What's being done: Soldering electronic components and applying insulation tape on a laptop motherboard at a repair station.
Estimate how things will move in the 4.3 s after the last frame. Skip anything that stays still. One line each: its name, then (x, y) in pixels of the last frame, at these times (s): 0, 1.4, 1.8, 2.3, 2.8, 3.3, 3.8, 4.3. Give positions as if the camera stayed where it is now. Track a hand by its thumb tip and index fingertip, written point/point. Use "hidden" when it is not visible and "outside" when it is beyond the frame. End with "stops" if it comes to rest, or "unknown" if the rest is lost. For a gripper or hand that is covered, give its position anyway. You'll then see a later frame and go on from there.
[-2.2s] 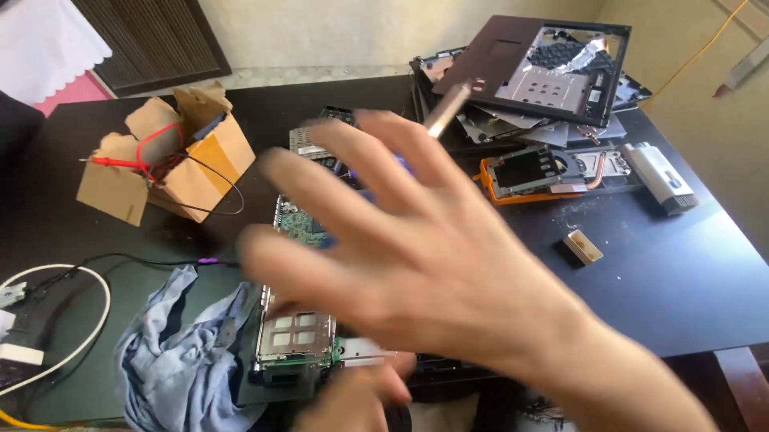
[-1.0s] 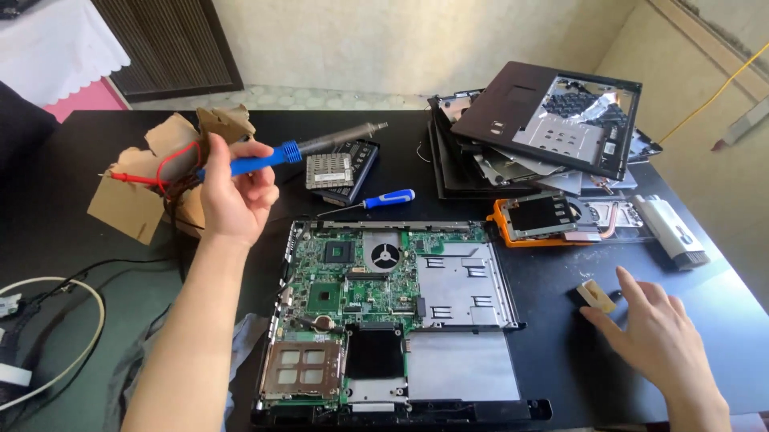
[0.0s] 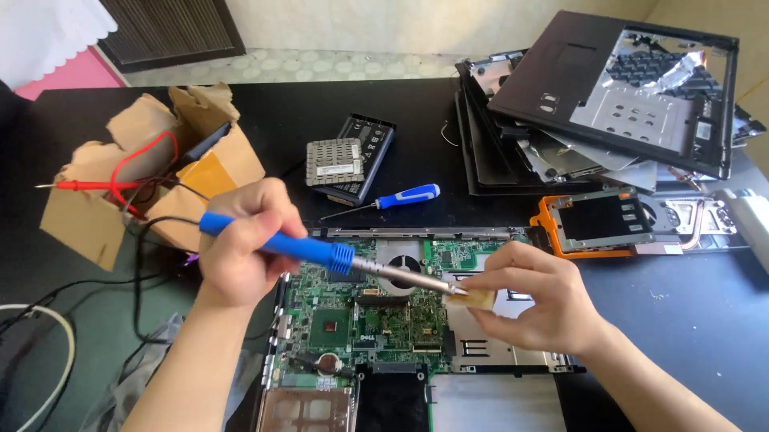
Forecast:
blue-handled soldering iron: (336, 257) (336, 274) (320, 278) (318, 288) (234, 233) (213, 217) (219, 214) (214, 203)
small tub of yellow flux: (472, 296) (461, 301) (471, 319) (480, 344) (472, 311) (478, 317) stops
left hand: (274, 210)/(294, 237) (290, 237)/(297, 258) (256, 234)/(268, 255) (242, 242)/(267, 259) (155, 197)/(185, 215) (132, 184)/(162, 199) (146, 176)/(173, 199) (118, 176)/(156, 193)
right hand: (471, 304)/(465, 283) (461, 315)/(473, 289) (471, 329)/(498, 316) (481, 360)/(519, 344) (479, 320)/(489, 312) (589, 227)/(602, 232) (546, 276)/(533, 239) (516, 256)/(522, 218)

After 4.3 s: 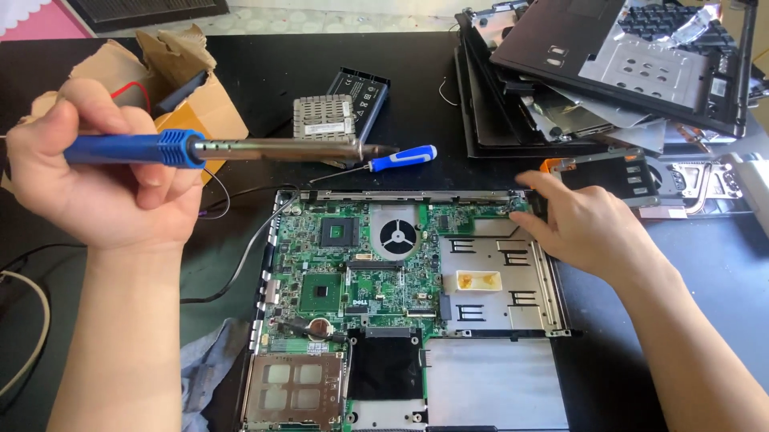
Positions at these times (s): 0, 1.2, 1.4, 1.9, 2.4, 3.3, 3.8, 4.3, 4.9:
blue-handled soldering iron: (186, 149) (199, 150) (195, 146) (192, 143) (190, 136) (142, 119) (166, 121) (182, 134) (161, 124)
short piece of solder wire: (443, 94) (443, 94) (443, 94) (443, 94) (443, 94) (419, 123) (451, 94) (492, 56) (500, 144)
left hand: (64, 108)/(115, 134) (109, 108)/(138, 133) (91, 104)/(131, 135) (85, 106)/(127, 135) (69, 114)/(117, 131) outside/(70, 120) (30, 96)/(94, 122) (45, 99)/(112, 129) (12, 92)/(89, 120)
right hand: (518, 219)/(525, 180) (645, 307)/(650, 260) (626, 314)/(633, 265) (468, 283)/(483, 285) (453, 132)/(450, 132) (429, 125)/(437, 132) (484, 100)/(467, 107) (481, 63)/(482, 52) (517, 138)/(513, 141)

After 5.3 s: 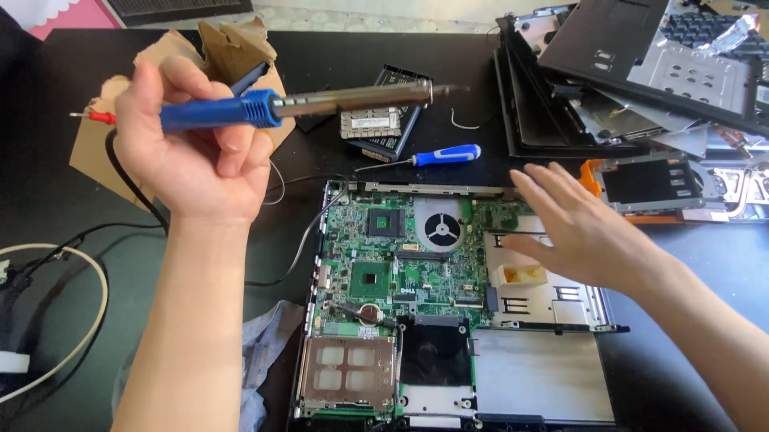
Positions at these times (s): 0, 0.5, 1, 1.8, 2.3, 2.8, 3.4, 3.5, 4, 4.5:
blue-handled soldering iron: (264, 108) (286, 116) (276, 114) (279, 111) (281, 109) (293, 106) (318, 111) (322, 113) (310, 101) (321, 120)
laptop base with green motherboard: (452, 298) (429, 359) (442, 377) (448, 298) stops
left hand: (146, 67)/(212, 102) (177, 68)/(235, 106) (223, 94)/(236, 115) unknown
right hand: (507, 239)/(515, 173) (515, 265)/(512, 247) (501, 285)/(496, 267) (588, 214)/(594, 188) (630, 347)/(616, 300) (608, 333)/(606, 314) (635, 297)/(633, 283) (609, 283)/(606, 264) (520, 244)/(501, 238) (650, 219)/(664, 156)

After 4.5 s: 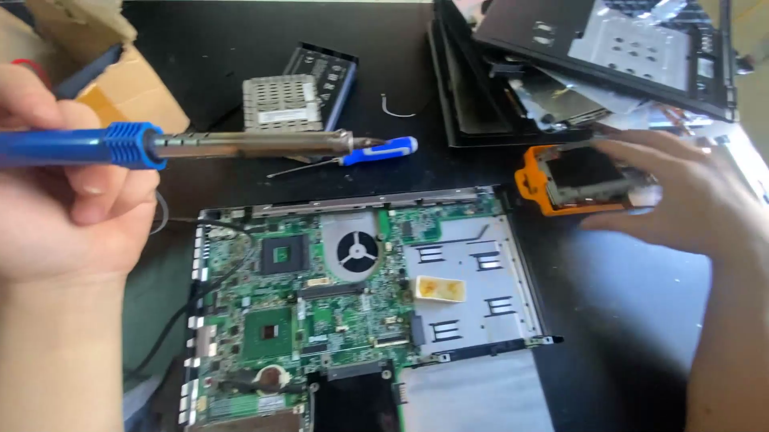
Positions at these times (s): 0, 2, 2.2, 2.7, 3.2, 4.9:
blue-handled soldering iron: (141, 145) hidden (103, 162) (139, 162) (121, 155) outside
cooling fan with copper heatsink: (646, 192) (659, 216) (663, 214) (731, 307) (718, 304) (718, 304)
small green wireless card: hidden (613, 200) (613, 200) (613, 200) (601, 193) (616, 272)
right hand: (591, 210)/(601, 138) (632, 247)/(699, 189) (648, 247)/(704, 188) (700, 307)/outside (597, 224)/(609, 176) unknown

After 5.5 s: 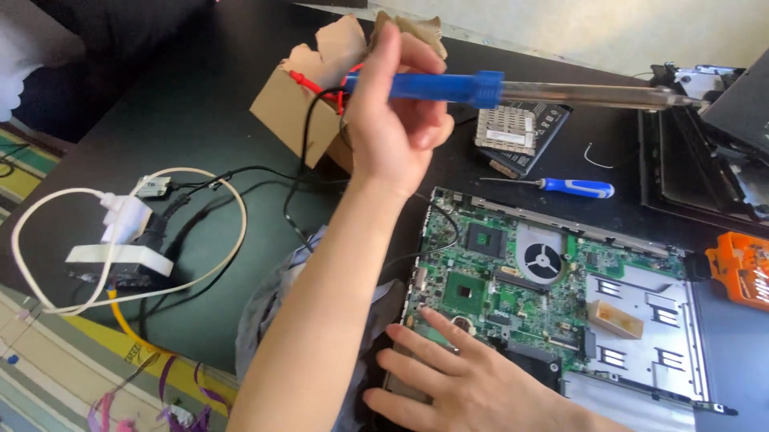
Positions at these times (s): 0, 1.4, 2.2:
blue-handled soldering iron: (489, 90) (488, 95) (401, 35)
left hand: (389, 40)/(437, 76) (393, 58)/(443, 77) (370, 52)/(408, 37)
right hand: (402, 419)/(367, 395) (414, 429)/(386, 394) (334, 422)/(335, 365)

